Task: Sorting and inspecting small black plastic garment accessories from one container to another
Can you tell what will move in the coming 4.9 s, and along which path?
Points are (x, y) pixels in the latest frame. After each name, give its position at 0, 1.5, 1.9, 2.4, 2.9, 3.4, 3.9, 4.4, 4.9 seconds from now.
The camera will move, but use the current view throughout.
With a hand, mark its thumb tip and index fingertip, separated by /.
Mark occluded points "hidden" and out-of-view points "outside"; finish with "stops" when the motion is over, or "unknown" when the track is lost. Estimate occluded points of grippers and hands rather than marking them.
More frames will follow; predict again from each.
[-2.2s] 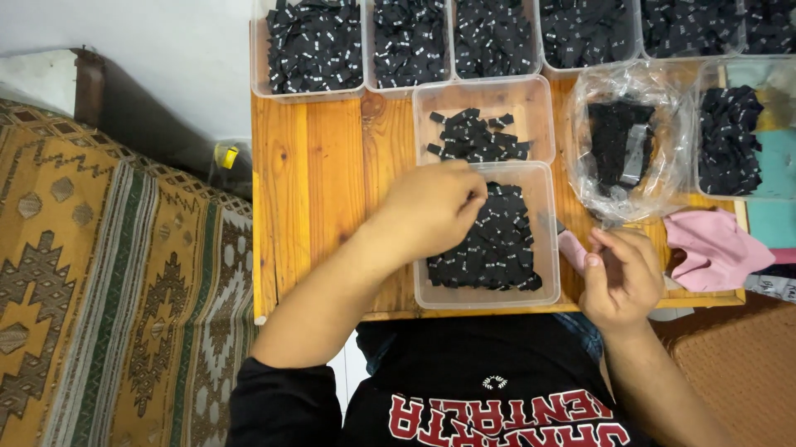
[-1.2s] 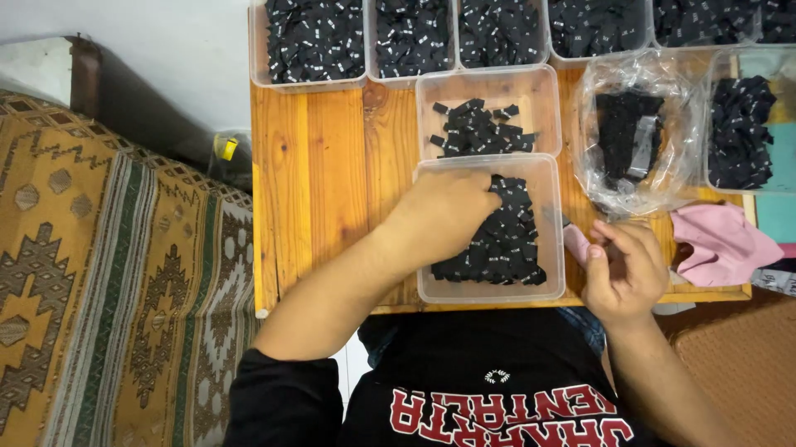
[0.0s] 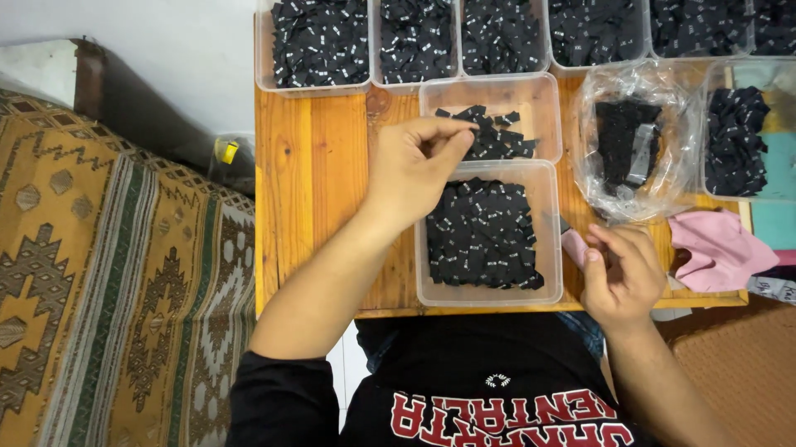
small black garment label: hidden hidden hidden hidden hidden hidden hidden (486, 191) (473, 135)
left hand: (469, 137)/(478, 131) (482, 214)/(479, 223) (498, 182)/(509, 178) (469, 143)/(482, 114) (482, 188)/(494, 183) (448, 205)/(455, 212) (457, 204)/(463, 209) (476, 195)/(490, 187) (468, 146)/(477, 127)

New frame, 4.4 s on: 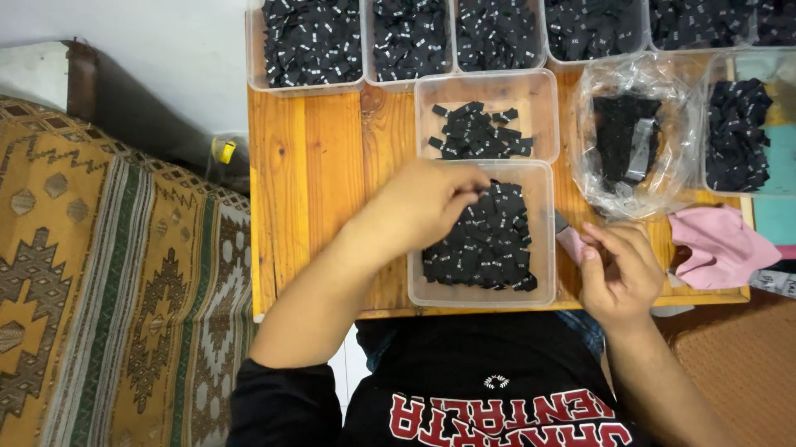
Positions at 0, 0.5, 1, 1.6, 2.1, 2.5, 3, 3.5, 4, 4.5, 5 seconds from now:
small black garment label: (483, 190) (468, 134) hidden hidden hidden hidden hidden hidden hidden hidden hidden
left hand: (472, 195)/(486, 186) (463, 145)/(472, 125) (467, 226)/(469, 239) (494, 202)/(476, 210) (500, 174)/(490, 172) (489, 233)/(491, 245) (492, 226)/(491, 238) (483, 147)/(483, 137) (488, 200)/(476, 205) (471, 241)/(479, 252) (488, 234)/(499, 246)

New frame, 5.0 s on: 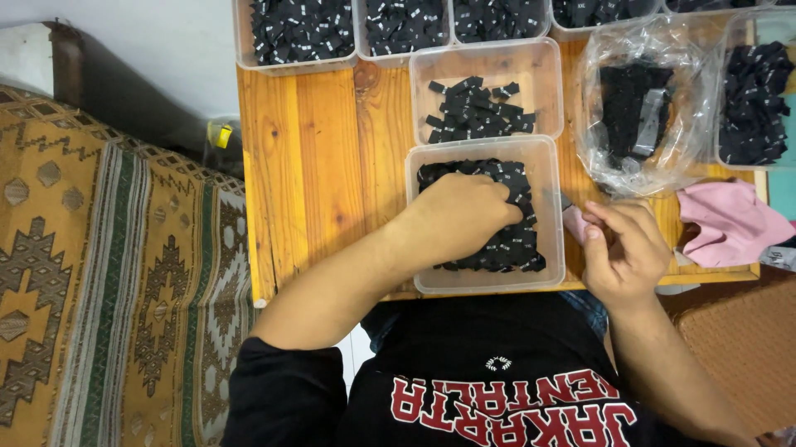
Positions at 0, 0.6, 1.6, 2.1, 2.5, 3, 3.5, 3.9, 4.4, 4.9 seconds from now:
left hand: (490, 215)/(502, 227) (487, 213)/(502, 222) (468, 116)/(474, 101) (463, 208)/(471, 222) (458, 206)/(467, 216) (468, 199)/(470, 211) (491, 185)/(502, 171) (493, 190)/(495, 187) (476, 130)/(493, 96) (466, 192)/(470, 203)

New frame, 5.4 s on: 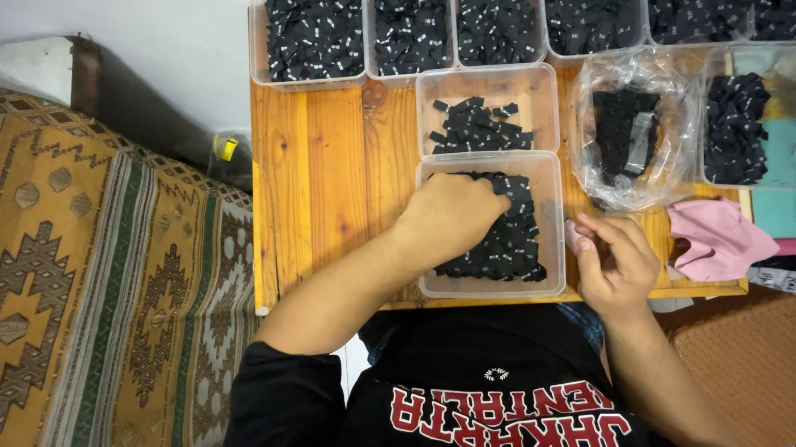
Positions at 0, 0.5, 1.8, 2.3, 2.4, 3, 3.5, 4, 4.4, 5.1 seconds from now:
left hand: (472, 209)/(488, 213) (503, 206)/(492, 214) (488, 207)/(484, 217) (493, 133)/(493, 119) (483, 133)/(487, 99) (476, 208)/(485, 220) (520, 188)/(530, 180) (497, 171)/(507, 152) (473, 204)/(474, 217) (507, 207)/(511, 209)

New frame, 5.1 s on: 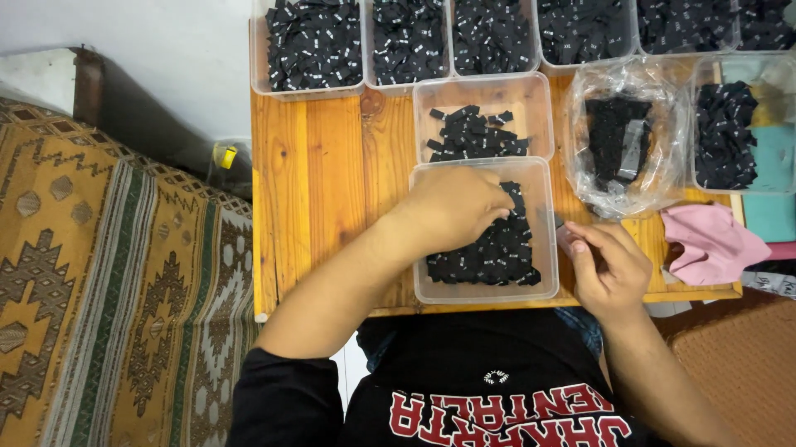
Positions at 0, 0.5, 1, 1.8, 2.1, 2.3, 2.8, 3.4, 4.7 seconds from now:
left hand: (504, 212)/(508, 214) (504, 211)/(499, 210) (470, 128)/(470, 101) (484, 217)/(486, 223) (495, 210)/(481, 220) (496, 185)/(510, 178) (504, 171)/(516, 166) (506, 214)/(501, 220) (497, 147)/(488, 131)

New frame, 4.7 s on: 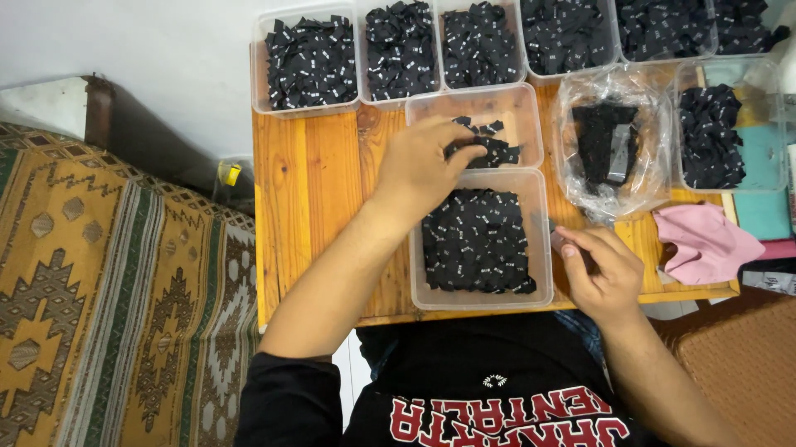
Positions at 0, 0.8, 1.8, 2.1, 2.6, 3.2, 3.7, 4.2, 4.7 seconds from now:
left hand: (485, 154)/(476, 139) (492, 212)/(488, 220) (488, 209)/(484, 214) (487, 213)/(491, 219) (496, 215)/(496, 214) (477, 156)/(469, 153) (470, 218)/(473, 223) (444, 235)/(453, 248) (460, 241)/(468, 255)

